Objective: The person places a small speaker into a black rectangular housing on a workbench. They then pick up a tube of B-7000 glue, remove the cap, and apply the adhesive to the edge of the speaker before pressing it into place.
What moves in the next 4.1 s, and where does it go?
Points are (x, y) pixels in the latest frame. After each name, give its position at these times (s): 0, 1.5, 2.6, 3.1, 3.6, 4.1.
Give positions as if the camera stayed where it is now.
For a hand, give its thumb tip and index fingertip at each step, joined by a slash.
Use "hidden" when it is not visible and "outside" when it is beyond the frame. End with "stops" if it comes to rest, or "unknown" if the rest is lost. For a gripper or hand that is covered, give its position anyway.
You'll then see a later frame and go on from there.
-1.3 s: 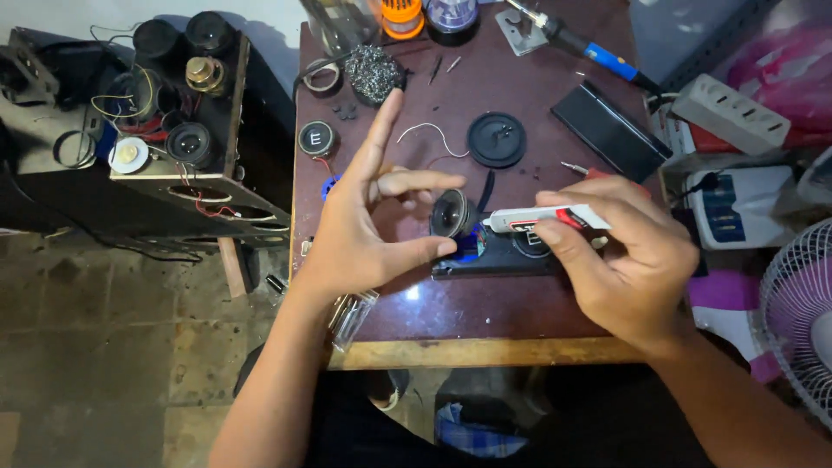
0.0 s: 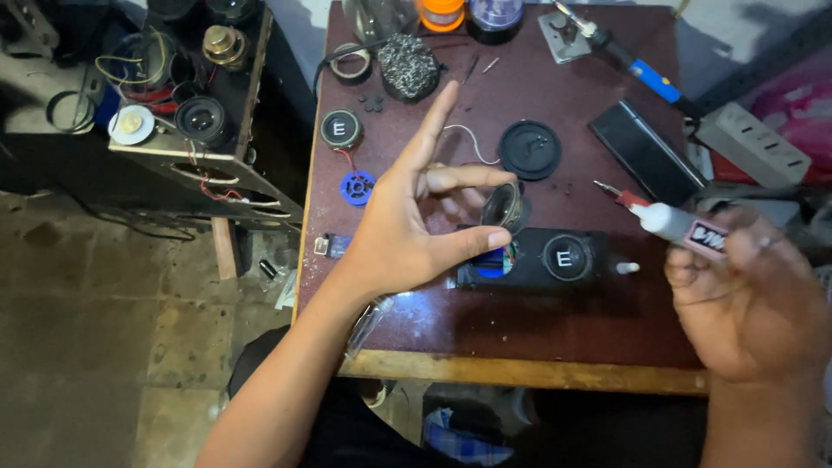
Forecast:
small round speaker: (503, 209) (507, 225) (502, 255) (505, 253) (499, 239) (498, 234)
left hand: (507, 236)/(447, 88) (515, 250)/(453, 90) (507, 286)/(476, 112) (510, 282)/(477, 112) (504, 267)/(462, 105) (502, 257)/(457, 102)
right hand: (744, 246)/(721, 224) (577, 321)/(594, 222) (566, 297)/(572, 231) (568, 296)/(576, 225) (568, 292)/(571, 218) (564, 299)/(567, 213)

